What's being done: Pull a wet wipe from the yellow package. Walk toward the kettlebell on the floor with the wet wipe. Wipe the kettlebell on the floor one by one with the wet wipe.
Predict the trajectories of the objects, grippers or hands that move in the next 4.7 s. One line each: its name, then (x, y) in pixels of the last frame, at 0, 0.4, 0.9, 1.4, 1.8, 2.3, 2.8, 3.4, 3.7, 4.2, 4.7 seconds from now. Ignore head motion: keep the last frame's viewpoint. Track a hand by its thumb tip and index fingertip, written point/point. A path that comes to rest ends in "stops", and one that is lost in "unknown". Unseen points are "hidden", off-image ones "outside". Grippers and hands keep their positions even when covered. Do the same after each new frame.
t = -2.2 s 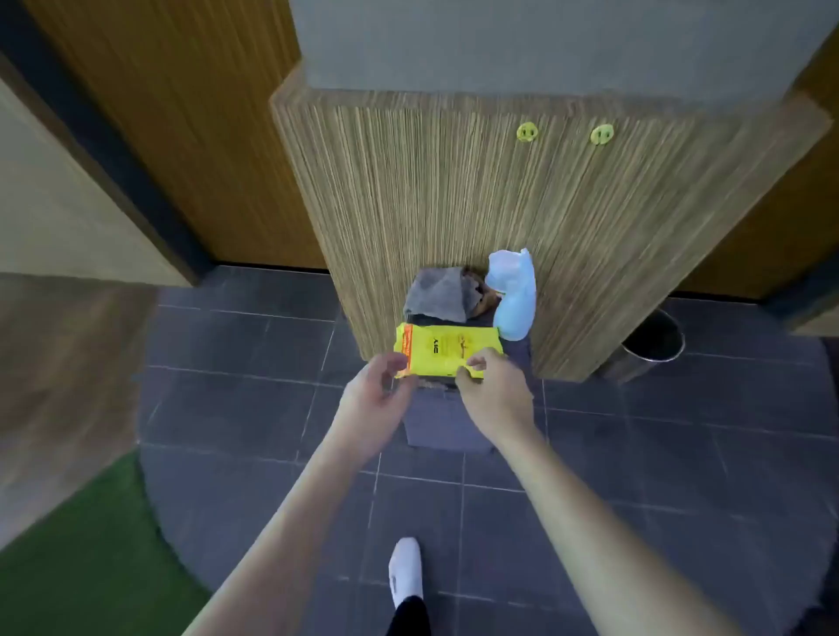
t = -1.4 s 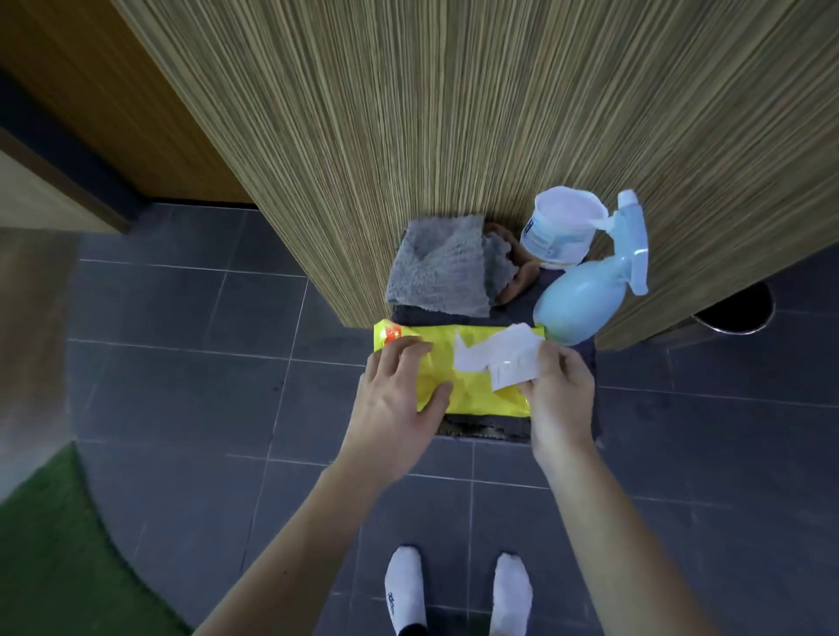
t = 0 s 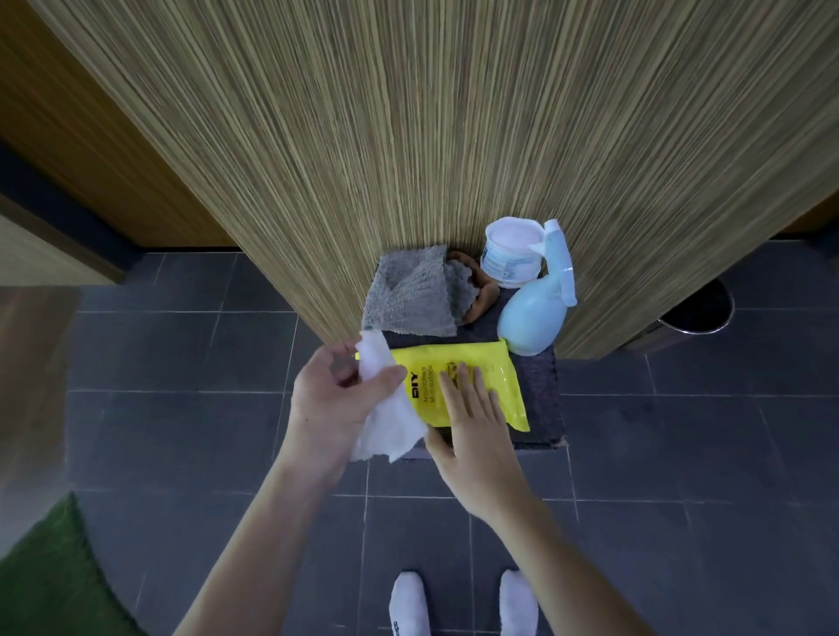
white wet wipe: (385, 407) (606, 506) hidden hidden hidden hidden hidden outside outside outside outside
yellow wet wipe package: (443, 386) (469, 424) hidden hidden hidden hidden hidden hidden hidden hidden hidden
left hand: (406, 371)/(372, 349) (617, 495)/(581, 396) unknown
right hand: (430, 420)/(442, 372) (742, 566)/(786, 504) unknown

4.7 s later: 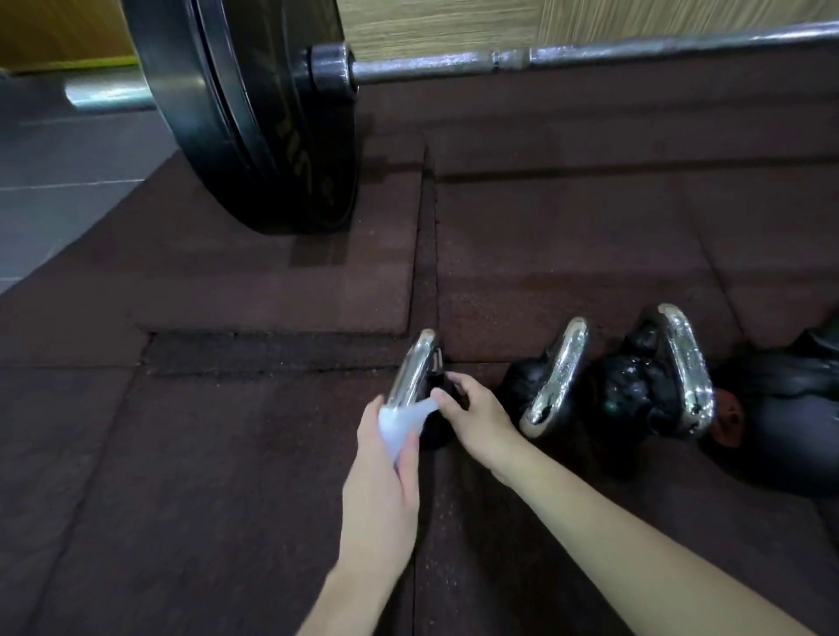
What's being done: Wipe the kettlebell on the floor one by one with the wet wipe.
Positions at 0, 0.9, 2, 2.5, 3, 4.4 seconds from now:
white wet wipe: (401, 424) (396, 432) (457, 319) (404, 415) (451, 310) (583, 328)
left hand: (414, 434)/(408, 394) (408, 436)/(376, 397) (439, 323)/(436, 334) (409, 426)/(386, 391) (440, 313)/(425, 335) (582, 346)/(568, 304)
right hand: (434, 391)/(442, 375) (430, 388)/(441, 374) (428, 389)/(438, 374) (431, 387)/(439, 372) (429, 387)/(439, 371) (542, 396)/(555, 364)

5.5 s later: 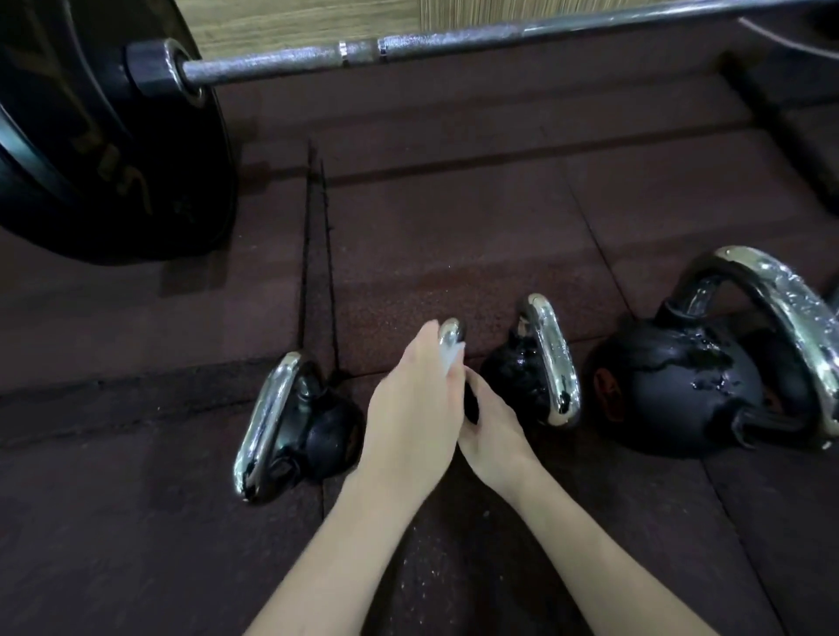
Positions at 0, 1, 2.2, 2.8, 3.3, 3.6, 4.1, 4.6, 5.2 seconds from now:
white wet wipe: (452, 355) (485, 312) (442, 365) (472, 307) (444, 365) (477, 312) (534, 332) (618, 361) (551, 292)
left hand: (459, 354)/(445, 337) (458, 325)/(460, 322) (455, 375)/(453, 369) (469, 306)/(455, 323) (446, 373)/(425, 353) (462, 326)/(461, 322) unknown
right hand: (442, 405)/(458, 364) (439, 399)/(457, 366) (442, 404)/(460, 367) (442, 400)/(463, 364) (442, 402)/(457, 368) (442, 399)/(465, 364) (444, 421)/(467, 368) (590, 395)/(585, 383) (539, 358)/(544, 339)

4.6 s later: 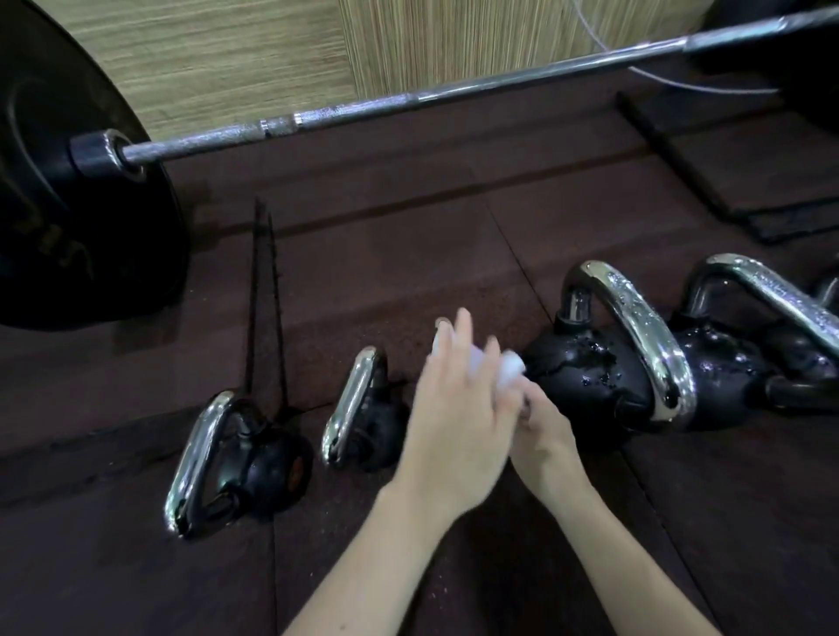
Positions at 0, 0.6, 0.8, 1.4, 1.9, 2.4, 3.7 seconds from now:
white wet wipe: (496, 366) (456, 313) (473, 396) (457, 296) (481, 382) (451, 319) (473, 410)
left hand: (508, 372)/(492, 332) (455, 316)/(442, 301) (488, 410)/(443, 357) (456, 298)/(458, 326) (487, 396)/(466, 337) (458, 333)/(444, 320) (490, 409)/(449, 358)
right hand: (501, 401)/(498, 391) (453, 373)/(466, 356) (458, 390)/(466, 357) (456, 379)/(466, 358) (459, 395)/(466, 356) (454, 378)/(465, 359) (455, 383)/(466, 359)

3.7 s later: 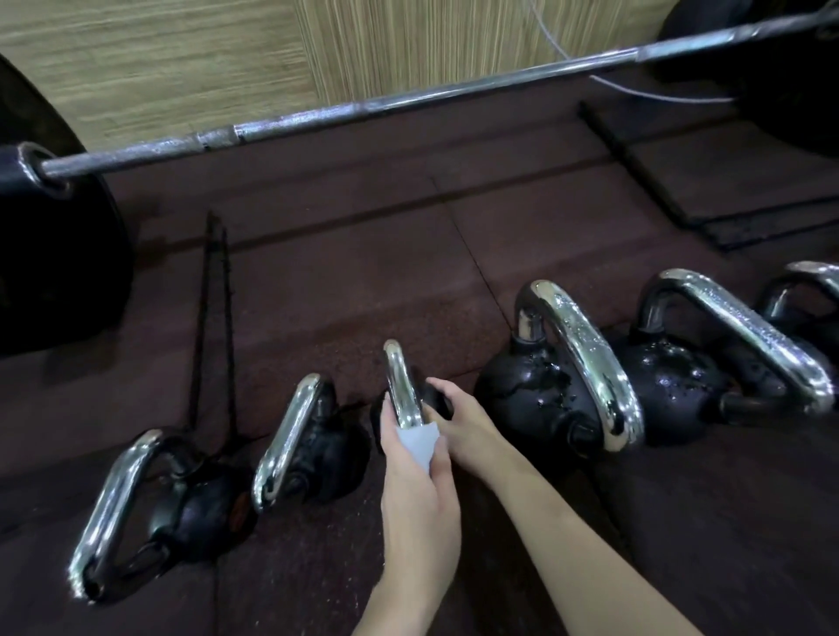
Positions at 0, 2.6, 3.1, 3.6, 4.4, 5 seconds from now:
white wet wipe: (419, 443) hidden (567, 298) (622, 436) (602, 358) (755, 325)

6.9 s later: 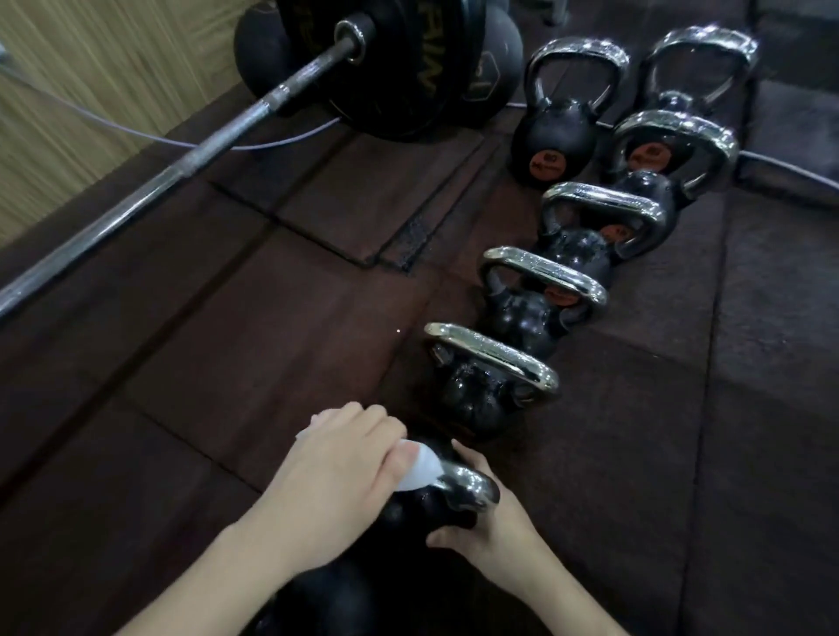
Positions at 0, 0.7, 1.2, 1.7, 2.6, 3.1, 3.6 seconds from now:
white wet wipe: (417, 467) (404, 326) (556, 390) (570, 380) (496, 350) (539, 363) (499, 341)
left hand: (411, 445)/(399, 464) (385, 302)/(413, 300) (557, 364)/(531, 370) (541, 365)/(523, 383) (566, 382)/(552, 397) (521, 362)/(507, 373) (493, 329)/(494, 340)
right hand: (425, 546)/(451, 442) (517, 469)/(546, 411) (491, 422)/(509, 395) (509, 422)/(505, 403) (522, 397)/(512, 389) (487, 429)/(505, 374) (460, 445)/(473, 373)

